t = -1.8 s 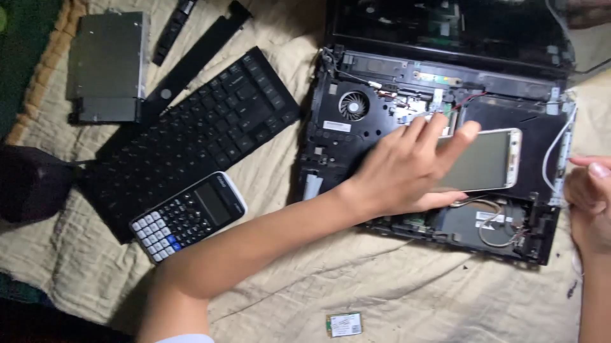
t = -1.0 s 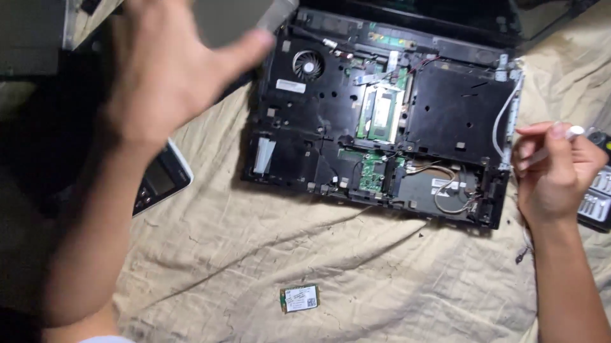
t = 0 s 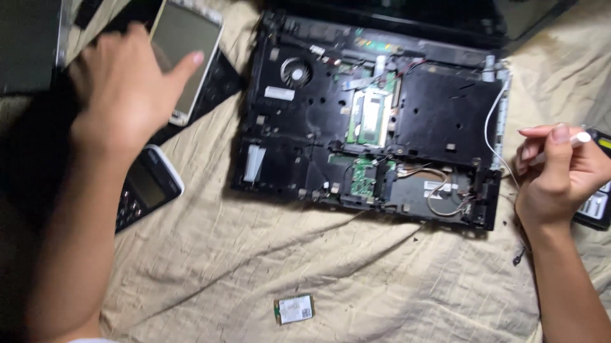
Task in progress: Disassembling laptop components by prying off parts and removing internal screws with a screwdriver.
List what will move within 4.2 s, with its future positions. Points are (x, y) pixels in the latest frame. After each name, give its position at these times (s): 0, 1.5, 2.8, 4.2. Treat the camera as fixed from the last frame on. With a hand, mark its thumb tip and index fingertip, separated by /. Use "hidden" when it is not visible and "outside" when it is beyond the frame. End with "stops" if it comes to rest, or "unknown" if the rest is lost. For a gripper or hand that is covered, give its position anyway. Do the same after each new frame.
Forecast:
small silver screwdriver: (558, 148) (261, 84) hidden hidden
left hand: (200, 55)/(146, 56) (255, 127)/(248, 87) (255, 129)/(243, 86) (258, 127)/(250, 84)
right hand: (559, 125)/(525, 135) (261, 88)/(281, 86) (252, 83)/(267, 75) (252, 105)/(217, 65)

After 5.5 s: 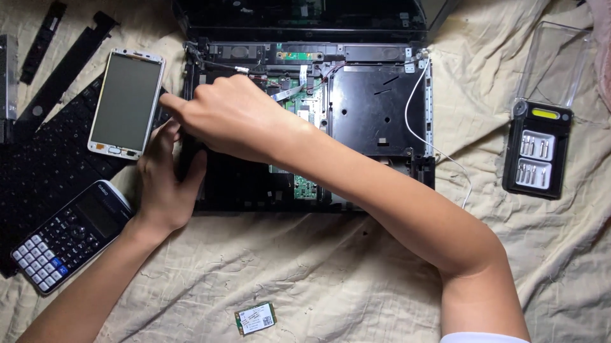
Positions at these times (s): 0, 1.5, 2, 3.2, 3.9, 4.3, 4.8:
left hand: (201, 152)/(184, 119) (200, 147)/(190, 129) (201, 150)/(189, 122) (197, 151)/(177, 114) (193, 148)/(174, 108) (194, 150)/(176, 110) (199, 152)/(179, 113)
right hand: (197, 122)/(175, 95) (191, 126)/(135, 92) (207, 132)/(154, 88) (194, 128)/(188, 102) (184, 132)/(204, 116) (189, 123)/(205, 114) (206, 135)/(174, 97)

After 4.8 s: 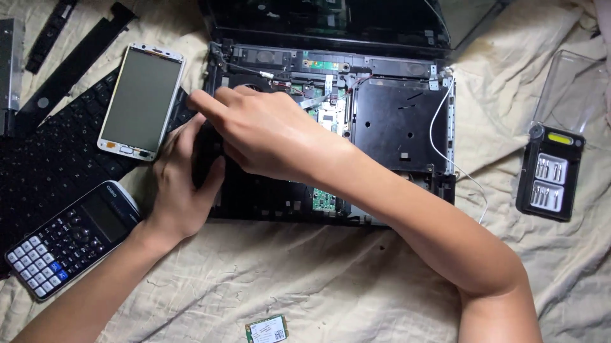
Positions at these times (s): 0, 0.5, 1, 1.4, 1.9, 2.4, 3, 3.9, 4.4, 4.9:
right hand: (227, 140)/(199, 100) (220, 124)/(228, 113) (227, 124)/(215, 105) (264, 151)/(285, 156) (245, 146)/(281, 147) (257, 148)/(239, 133) (261, 153)/(228, 127) (230, 148)/(258, 135) (276, 151)/(245, 147) (263, 144)/(231, 131)

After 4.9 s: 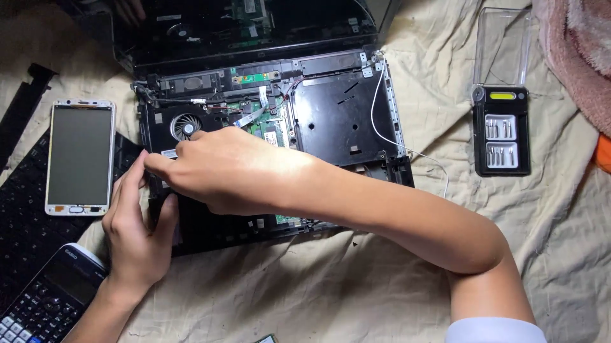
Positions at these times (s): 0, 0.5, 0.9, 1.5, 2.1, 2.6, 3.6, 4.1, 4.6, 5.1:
right hand: (204, 172)/(167, 167) (191, 175)/(153, 165) (201, 167)/(193, 165) (210, 182)/(165, 170) (199, 172)/(185, 162) (201, 164)/(182, 157) (198, 173)/(191, 166) (186, 183)/(201, 164) (161, 160)/(163, 150) (169, 159)/(170, 150)

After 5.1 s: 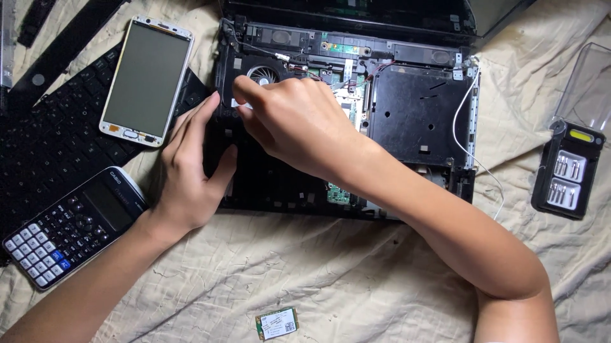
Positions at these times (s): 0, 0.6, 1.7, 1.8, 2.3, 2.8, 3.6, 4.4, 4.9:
left hand: (233, 143)/(216, 96) (230, 145)/(219, 131) (232, 145)/(217, 97) (234, 145)/(216, 97) (231, 144)/(213, 99) (231, 144)/(211, 100) (236, 147)/(213, 97) (238, 149)/(215, 102) (239, 146)/(211, 96)
right hand: (247, 109)/(251, 100) (217, 100)/(221, 102) (231, 108)/(240, 96) (239, 124)/(235, 106) (237, 125)/(235, 115) (236, 130)/(227, 114) (242, 130)/(181, 111) (243, 157)/(209, 117) (251, 146)/(209, 118)

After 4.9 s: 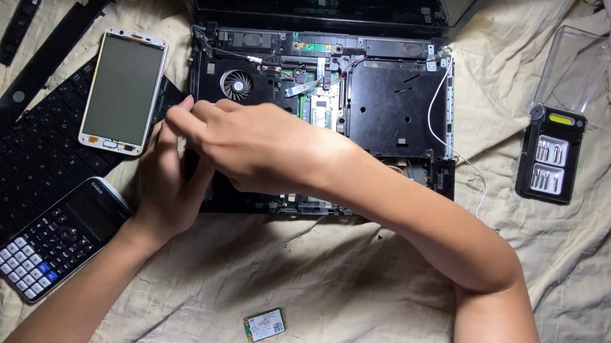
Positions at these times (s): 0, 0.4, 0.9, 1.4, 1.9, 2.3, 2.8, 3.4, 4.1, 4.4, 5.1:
left hand: (215, 150)/(185, 102) (215, 155)/(186, 107) (213, 154)/(192, 107) (213, 154)/(188, 108) (210, 152)/(187, 106) (209, 150)/(187, 105) (208, 150)/(191, 111) (208, 151)/(185, 109) (208, 152)/(188, 101) (208, 152)/(187, 101) (229, 119)/(210, 144)
right hand: (227, 150)/(182, 124) (220, 143)/(168, 127) (213, 136)/(163, 122) (218, 139)/(158, 119) (209, 146)/(190, 117) (189, 139)/(208, 111) (225, 138)/(182, 114) (216, 132)/(194, 110) (261, 132)/(276, 134) (259, 131)/(273, 134) (201, 130)/(237, 102)

